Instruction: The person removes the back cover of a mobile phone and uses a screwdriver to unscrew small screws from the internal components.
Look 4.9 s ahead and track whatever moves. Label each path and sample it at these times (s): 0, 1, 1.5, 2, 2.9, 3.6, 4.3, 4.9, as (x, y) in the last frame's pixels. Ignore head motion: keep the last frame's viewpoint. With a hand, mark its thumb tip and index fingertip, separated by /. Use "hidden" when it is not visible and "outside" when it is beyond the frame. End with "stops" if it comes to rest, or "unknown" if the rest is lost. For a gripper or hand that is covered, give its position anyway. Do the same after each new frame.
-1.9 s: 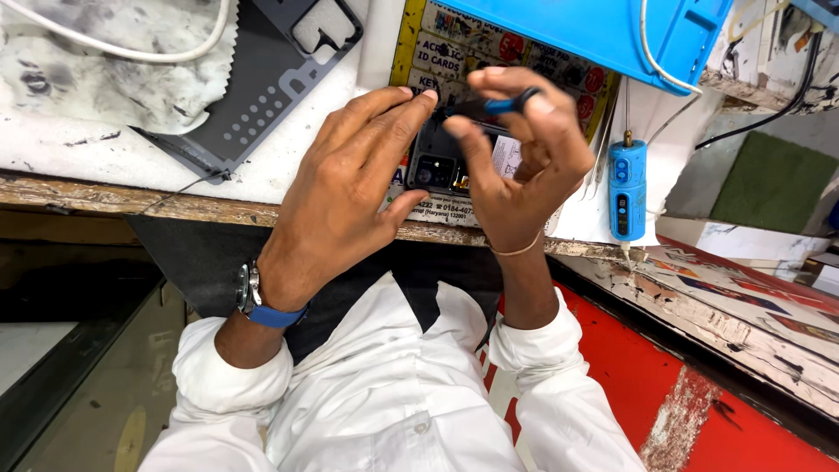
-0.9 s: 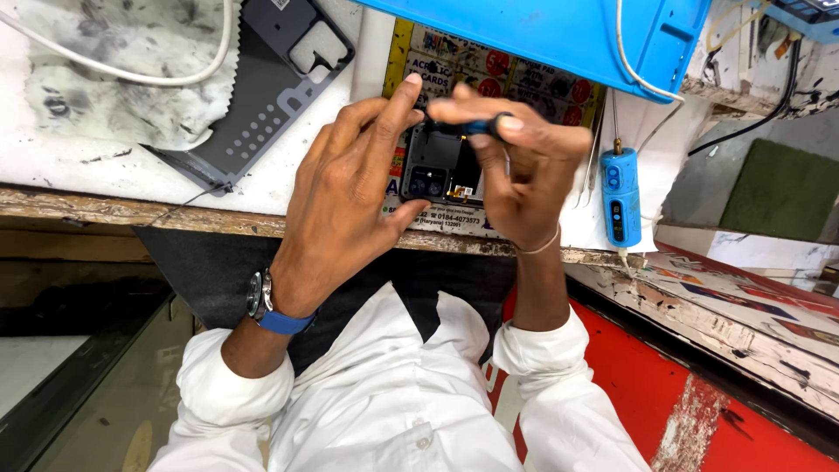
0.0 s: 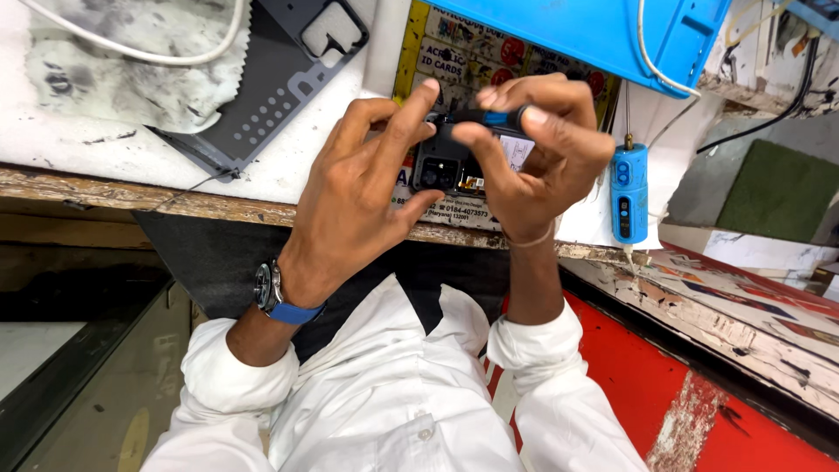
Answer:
blue and black precision screwdriver: (488, 118) (491, 110) (495, 109) (498, 104) (514, 110) (509, 117) (479, 124) (474, 117)
left hand: (438, 198)/(427, 79) (443, 198)/(428, 81) (443, 203)/(430, 83) (444, 203)/(434, 83) (439, 174)/(425, 130) (421, 153)/(415, 150) (412, 166)/(409, 106) (407, 162)/(409, 104)
right hand: (458, 137)/(529, 109) (472, 116)/(533, 101) (470, 121)/(540, 92) (482, 119)/(555, 99) (488, 123)/(586, 89) (495, 123)/(595, 98) (450, 124)/(520, 115) (455, 121)/(517, 109)

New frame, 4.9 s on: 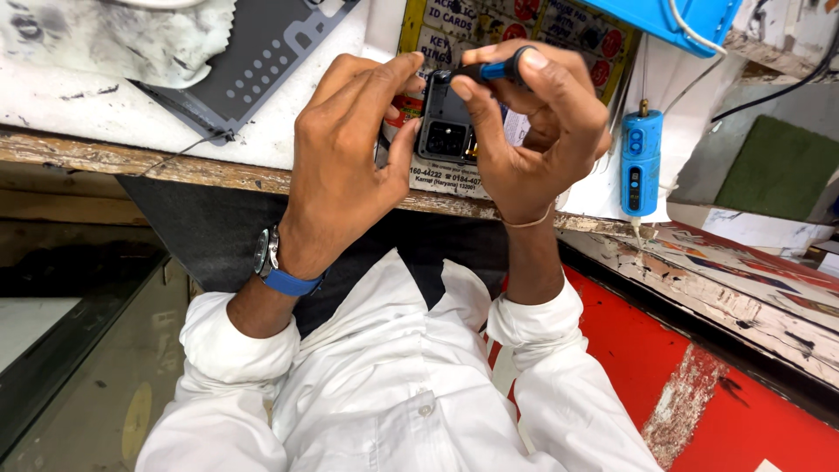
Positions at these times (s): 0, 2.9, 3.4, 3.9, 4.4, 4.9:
black and white precision screwdriver: hidden hidden hidden hidden (540, 132) (568, 164)
left hand: (411, 124)/(415, 57) (412, 156)/(399, 78) (413, 159)/(402, 80) (412, 153)/(401, 67) (443, 134)/(442, 60) (472, 193)/(469, 186)

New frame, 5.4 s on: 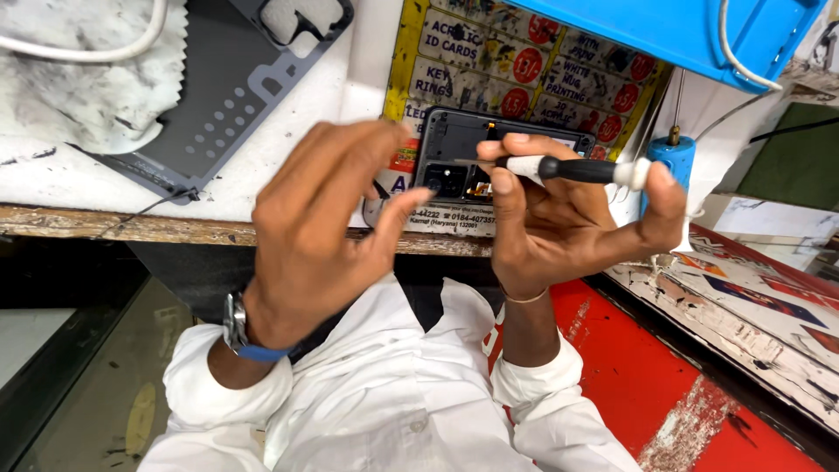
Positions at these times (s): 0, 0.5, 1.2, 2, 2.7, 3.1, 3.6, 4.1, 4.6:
black and white precision screwdriver: (557, 168) (530, 164) (497, 196) (507, 178) (519, 171) (517, 190) (532, 179) (552, 157) (535, 133)
left hand: (426, 196)/(409, 140) (417, 202)/(411, 123) (412, 212)/(410, 114) (414, 210)/(416, 117) (426, 215)/(442, 103) (430, 216)/(455, 106) (433, 217)/(448, 103) (437, 215)/(452, 106) (434, 217)/(448, 93)
right hand: (509, 166)/(647, 174) (489, 159)/(593, 180) (477, 183)/(546, 185) (488, 174)/(573, 188) (501, 172)/(586, 182) (485, 200)/(588, 197) (500, 177)/(596, 196) (515, 152)/(644, 178) (490, 134)/(612, 155)

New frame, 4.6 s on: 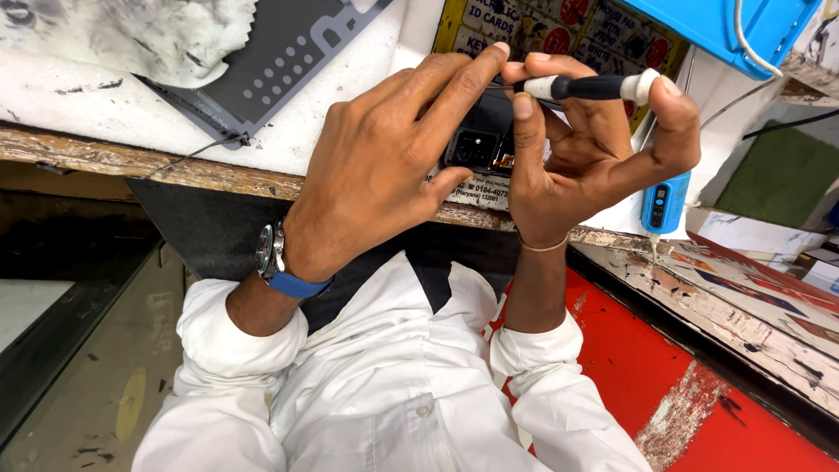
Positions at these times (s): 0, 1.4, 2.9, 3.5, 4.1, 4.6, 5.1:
black and white precision screwdriver: (572, 88) (545, 110) (556, 88) (563, 61) (585, 59) (538, 83) (565, 74)
left hand: (463, 177)/(498, 44) (469, 175)/outside (470, 173)/outside (467, 177)/(501, 0) (465, 178)/(500, 7) (463, 172)/(492, 0) (463, 171)/(494, 2)
right hand: (526, 94)/(645, 102) (499, 124)/(588, 104) (520, 90)/(623, 68) (501, 98)/(616, 68) (530, 75)/(658, 50) (505, 88)/(581, 66) (512, 91)/(613, 64)

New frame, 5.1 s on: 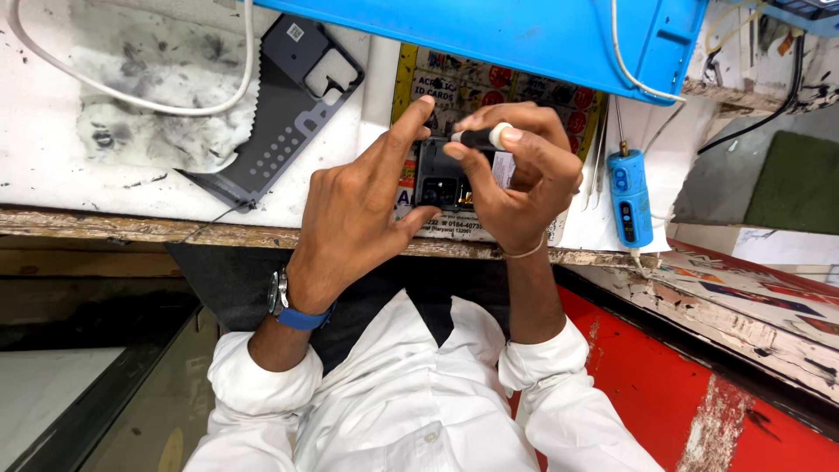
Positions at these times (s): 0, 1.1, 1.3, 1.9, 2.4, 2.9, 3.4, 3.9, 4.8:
black and white precision screwdriver: (477, 138) (477, 132) (479, 128) (493, 132) (487, 128) (527, 170) (519, 179) (509, 187) (507, 178)
left hand: (434, 218)/(423, 98) (433, 221)/(423, 101) (435, 220)/(425, 100) (434, 222)/(426, 101) (434, 224)/(430, 105) (435, 223)/(435, 106) (435, 222)/(434, 111) (435, 224)/(435, 111) (431, 219)/(441, 119)
right hand: (447, 154)/(503, 127) (461, 152)/(518, 124) (457, 161)/(517, 125) (472, 149)/(523, 127) (458, 147)/(512, 122) (504, 175)/(579, 163) (497, 183)/(566, 181) (480, 194)/(552, 189) (490, 191)/(548, 183)

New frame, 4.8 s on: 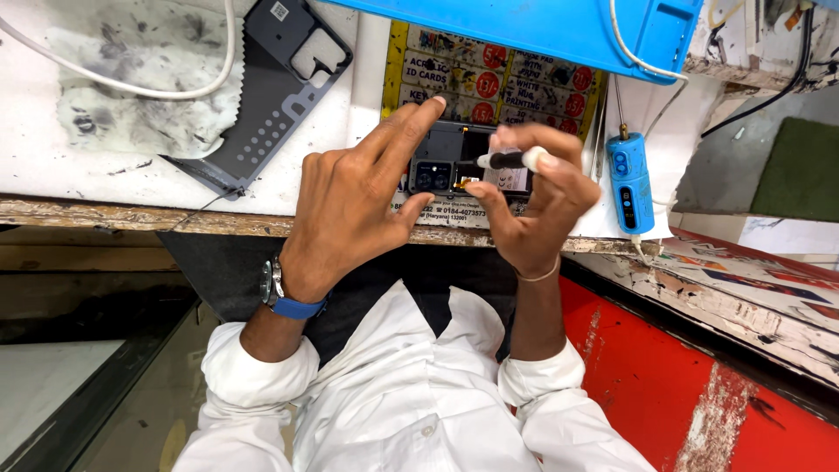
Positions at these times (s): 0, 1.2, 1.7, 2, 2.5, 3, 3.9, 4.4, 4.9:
black and white precision screwdriver: (505, 160) (498, 162) (502, 161) (505, 166) (532, 156) (517, 183) (488, 216) (508, 193) (504, 211)
left hand: (427, 204)/(434, 98) (432, 205)/(437, 109) (429, 208)/(442, 114) (427, 210)/(445, 117) (426, 208)/(443, 116) (426, 214)/(442, 118) (422, 208)/(442, 116) (414, 211)/(434, 112) (410, 211)/(433, 109)
right hand: (487, 174)/(548, 164) (475, 185)/(543, 161) (484, 177)/(543, 161) (480, 176)/(541, 162) (497, 163)/(576, 147) (493, 190)/(567, 178) (475, 213)/(506, 211) (492, 204)/(545, 191) (475, 213)/(540, 202)

